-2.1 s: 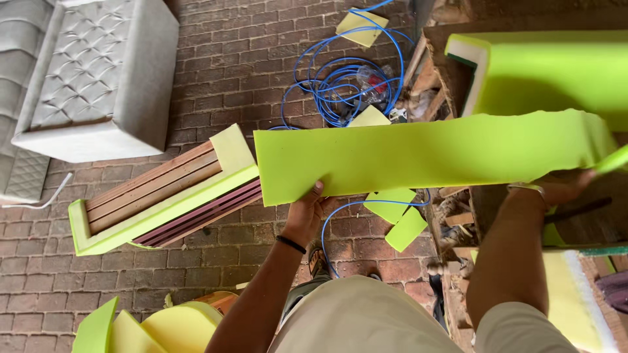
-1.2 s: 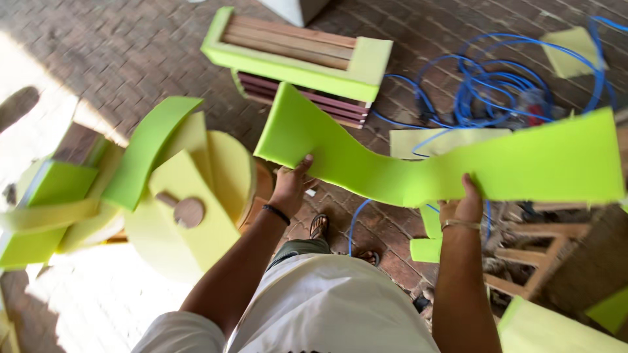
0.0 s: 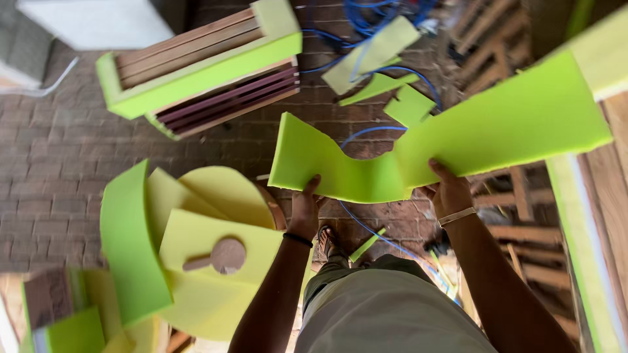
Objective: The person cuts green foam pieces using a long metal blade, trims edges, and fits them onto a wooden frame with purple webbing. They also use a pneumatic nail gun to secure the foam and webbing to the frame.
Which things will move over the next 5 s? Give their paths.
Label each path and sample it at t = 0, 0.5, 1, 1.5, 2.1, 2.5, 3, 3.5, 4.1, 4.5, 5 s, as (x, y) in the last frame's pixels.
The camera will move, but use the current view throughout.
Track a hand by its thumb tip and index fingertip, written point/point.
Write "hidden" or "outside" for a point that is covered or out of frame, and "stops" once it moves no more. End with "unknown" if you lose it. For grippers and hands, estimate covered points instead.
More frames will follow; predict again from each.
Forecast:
long green foam strip: (422, 152) outside outside outside outside outside outside outside outside outside outside
left hand: (317, 178)/(320, 173) (523, 202)/(535, 198) outside outside outside outside outside outside outside outside outside
right hand: (435, 160)/(433, 156) outside outside outside outside outside outside outside outside outside outside

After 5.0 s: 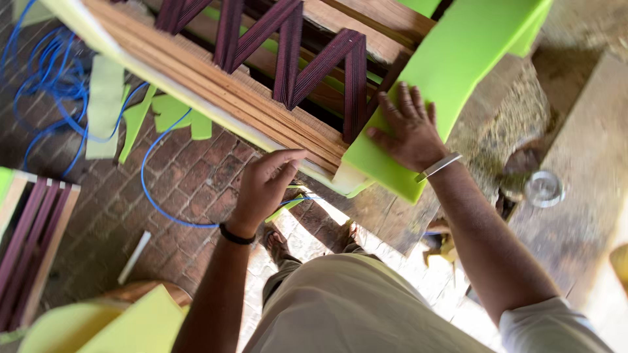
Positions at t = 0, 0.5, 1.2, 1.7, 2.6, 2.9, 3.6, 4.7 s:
long green foam strip: (446, 78) (382, 72) (484, 45) (471, 44) (431, 42) (440, 28) (370, 56) (370, 56)
left hand: (296, 162)/(302, 151) (291, 157)/(304, 156) (331, 152)/(342, 154) (327, 142)/(342, 146) (290, 151)/(307, 160) (290, 147)/(305, 154) (195, 128)/(216, 127) (101, 51)/(117, 53)
right hand: (376, 131)/(383, 93) (358, 134)/(371, 102) (414, 59)/(460, 34) (395, 71)/(446, 42) (378, 79)/(431, 53) (388, 51)/(434, 26) (344, 73)/(372, 26) (158, 33)/outside

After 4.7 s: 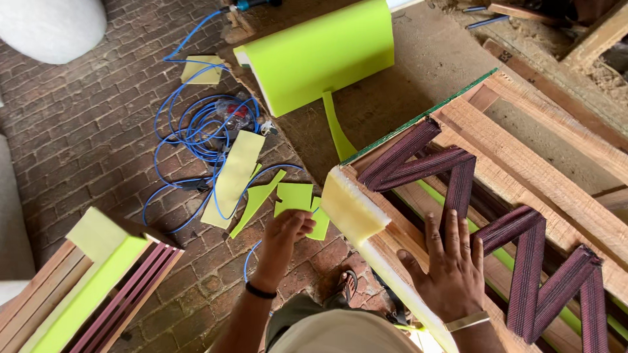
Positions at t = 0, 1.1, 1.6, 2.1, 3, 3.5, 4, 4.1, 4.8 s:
long metal blade: hidden hidden (496, 216) outside outside outside outside outside outside
left hand: (299, 216)/(311, 217) (344, 165)/(351, 162) (415, 223)/(413, 207) outside outside outside outside outside outside
right hand: (402, 251)/(434, 211) (448, 240)/(473, 239) outside/(505, 348) outside outside outside outside outside outside

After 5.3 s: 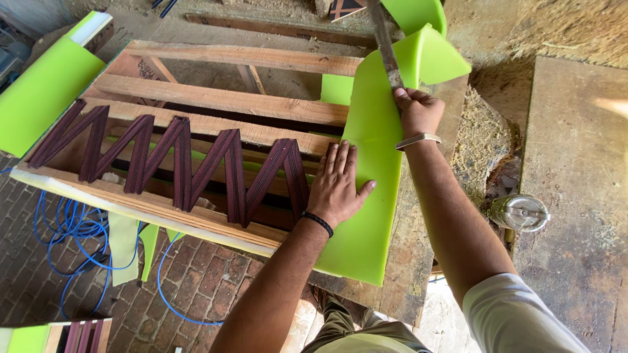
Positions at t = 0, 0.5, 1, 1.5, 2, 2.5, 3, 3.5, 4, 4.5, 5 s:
long green foam strip: (378, 152) (363, 215) (357, 213) (351, 213) (351, 209) (357, 195) (357, 189) (365, 188) (368, 186) (352, 201) (351, 200)
long metal blade: (384, 41) outside (457, 137) (368, 133) (358, 171) (347, 212) (336, 257) (335, 307) (378, 313) (364, 295) (349, 277)
jagged green foam offcut: hidden (475, 33) (423, 157) stops
left hand: (374, 181)/(350, 145) (374, 181)/(350, 145) (366, 179)/(344, 143) (359, 176)/(342, 144) (354, 179)/(342, 148) (352, 190)/(342, 156) (355, 186)/(346, 152) (362, 184)/(351, 149) (364, 183)/(353, 148) (359, 172)/(348, 138) (357, 169)/(347, 136)
right hand: (402, 88)/(400, 90) (519, 22)/(516, 32) (465, 197)/(459, 200) (357, 228)/(348, 219) (344, 230)/(334, 229) (354, 223)/(350, 231) (340, 269)/(338, 248) (338, 346)/(335, 315) outside/(379, 328) (352, 214)/(346, 208) (347, 230)/(340, 234)

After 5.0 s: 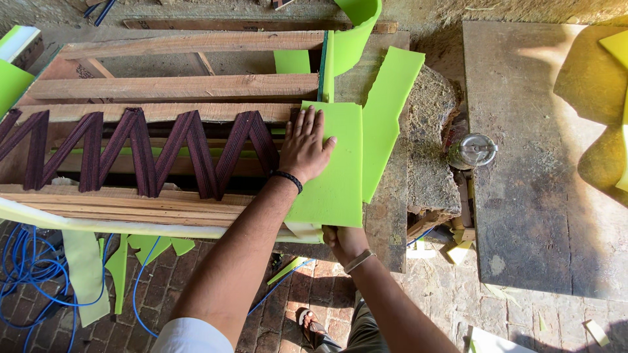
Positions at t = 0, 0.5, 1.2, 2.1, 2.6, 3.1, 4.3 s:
long green foam strip: (332, 165) (335, 158) (344, 144) (337, 159) (336, 160) (329, 147) (312, 154)
long metal blade: (343, 239) (325, 222) (331, 275) hidden hidden hidden (384, 234)
left hand: (332, 135)/(317, 108) (336, 141)/(320, 113) (342, 150)/(326, 121) (334, 150)/(318, 122) (335, 146)/(319, 119) (360, 212)/(356, 177) (319, 242)/(323, 231)
right hand: (332, 195)/(326, 201) (331, 233)/(325, 216) (338, 321)/(335, 291) (340, 175)/(333, 169) (336, 195)/(335, 197) (335, 237)/(327, 231) (374, 288)/(371, 278)

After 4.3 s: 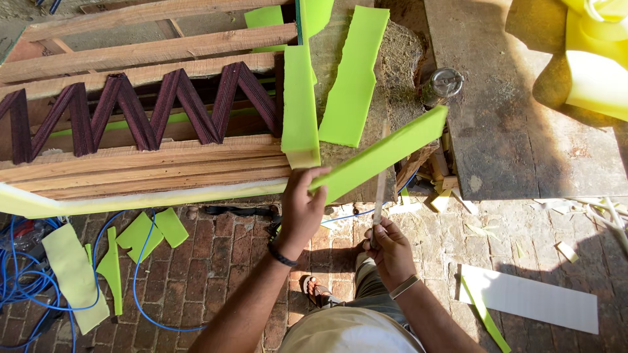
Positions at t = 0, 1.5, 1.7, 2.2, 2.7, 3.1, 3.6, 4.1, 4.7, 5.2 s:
long metal blade: (382, 176) (374, 106) (376, 101) (355, 122) (297, 151) (287, 140) (292, 145) (292, 150) (299, 184) (312, 158)
rectangular green foam offcut: (381, 155) (384, 181) stops
left hand: (326, 183)/(328, 171) (328, 93)/(296, 75) (318, 108)/(292, 94) (286, 171)/(280, 156) (293, 165)/(290, 160) (299, 160)/(296, 157) (299, 158)/(294, 154) (298, 158)/(293, 153) (290, 162)/(285, 164) (279, 198)/(271, 198)
right hand: (379, 228)/(374, 221) (403, 157)/(397, 154) (403, 153)/(397, 150) (367, 179)/(368, 166) (306, 226)/(310, 197) (300, 212)/(301, 186) (299, 213)/(304, 188) (296, 221)/(302, 194) (302, 266)/(309, 233) (314, 245)/(322, 212)

